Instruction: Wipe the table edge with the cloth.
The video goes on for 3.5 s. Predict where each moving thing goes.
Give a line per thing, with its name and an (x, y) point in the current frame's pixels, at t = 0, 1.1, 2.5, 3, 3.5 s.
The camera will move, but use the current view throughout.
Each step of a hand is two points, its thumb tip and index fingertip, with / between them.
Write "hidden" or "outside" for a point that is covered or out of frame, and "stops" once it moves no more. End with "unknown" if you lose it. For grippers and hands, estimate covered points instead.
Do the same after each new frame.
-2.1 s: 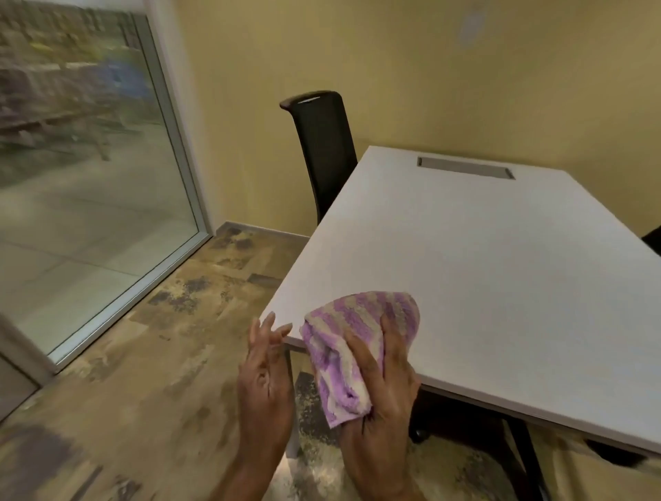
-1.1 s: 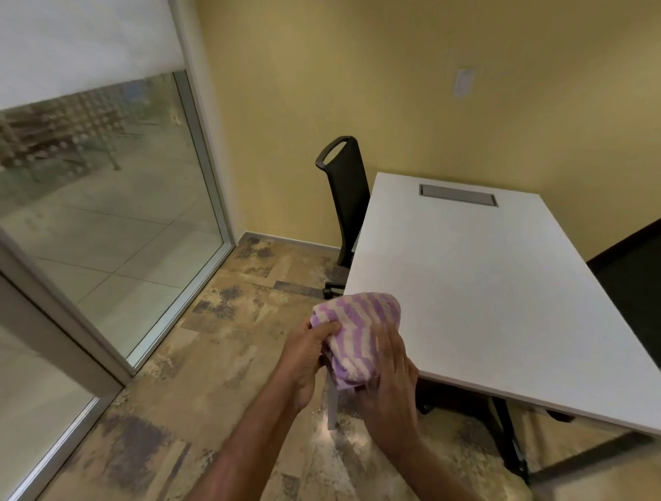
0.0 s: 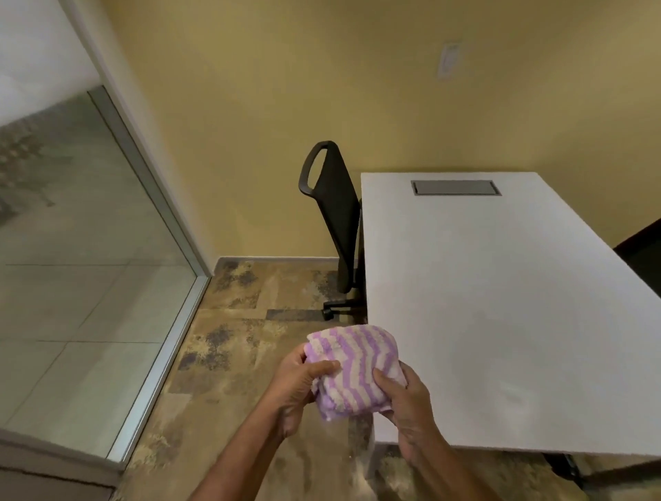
purple and cream zigzag cloth: (354, 369) (351, 309) (337, 328) (347, 358) (345, 362)
left hand: (341, 369)/(335, 348) (343, 304)/(354, 299) (353, 280)/(371, 281) (369, 292)/(388, 286) (375, 297)/(390, 285)
right hand: (373, 365)/(381, 359) (331, 334)/(366, 308) (319, 329)/(316, 319) (336, 351)/(344, 354) (342, 360)/(341, 364)

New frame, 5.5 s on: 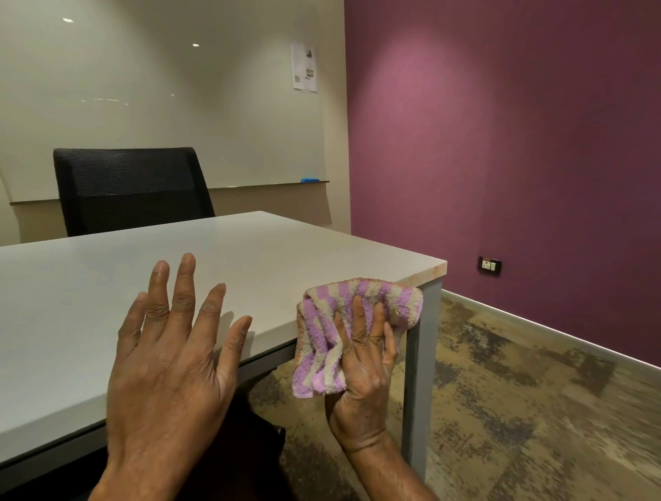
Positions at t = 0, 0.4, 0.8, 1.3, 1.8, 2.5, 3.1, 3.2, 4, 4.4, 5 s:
purple and cream zigzag cloth: hidden (394, 305) (418, 292) (433, 274) (440, 265) (386, 301) (295, 355) (276, 369) (385, 316) (434, 283) (432, 273)
left hand: (240, 325)/(205, 287) (240, 329)/(212, 289) (240, 330)/(211, 292) (243, 330)/(214, 292) (242, 326)/(210, 292) (240, 323)/(210, 291) (220, 305)/(218, 281) (217, 306)/(220, 278) (236, 319)/(225, 296) (236, 318)/(219, 296) (357, 263)/(354, 249)

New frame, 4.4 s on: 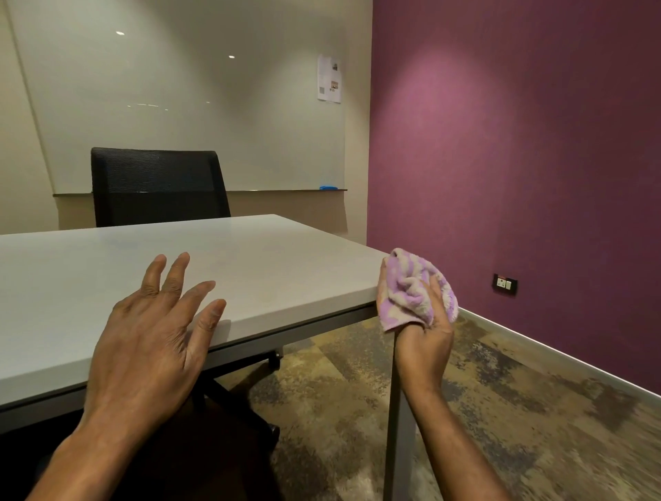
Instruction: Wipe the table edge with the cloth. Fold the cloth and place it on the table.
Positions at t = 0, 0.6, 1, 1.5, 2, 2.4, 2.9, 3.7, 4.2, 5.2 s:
purple and cream zigzag cloth: (414, 289) (412, 280) (397, 224) (387, 136) (396, 48) (365, 52) (311, 63) (344, 91) (310, 90) (130, 135)
left hand: (216, 304)/(208, 285) (326, 261)/(330, 249) (390, 193)/(380, 240) (387, 121)/(374, 144) (380, 30)/(369, 65) outside/(342, 39) (295, 9)/(296, 53) (341, 69)/(326, 89) (325, 81)/(305, 96) (151, 135)/(120, 139)
right hand: (405, 312)/(416, 271) (395, 303)/(414, 260) (381, 238)/(382, 221) (375, 158)/(378, 131) (419, 14)/(411, 71) (391, 52)/(368, 113) (330, 59)/(308, 118) (353, 82)/(341, 116) (319, 85)/(307, 103) (154, 147)/(142, 143)

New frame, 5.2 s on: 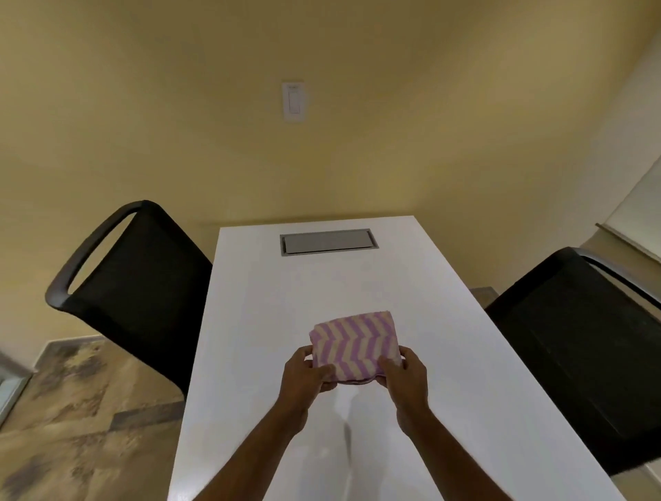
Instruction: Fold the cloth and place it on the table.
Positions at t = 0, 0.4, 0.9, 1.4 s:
purple and cream zigzag cloth: (355, 346) (359, 309) (352, 294) (354, 303)
left hand: (333, 370)/(322, 350) (345, 328)/(333, 313) (341, 307)/(330, 296) (341, 313)/(325, 304)
right hand: (384, 363)/(384, 350) (383, 318)/(385, 312) (373, 300)/(375, 296) (373, 309)/(379, 306)

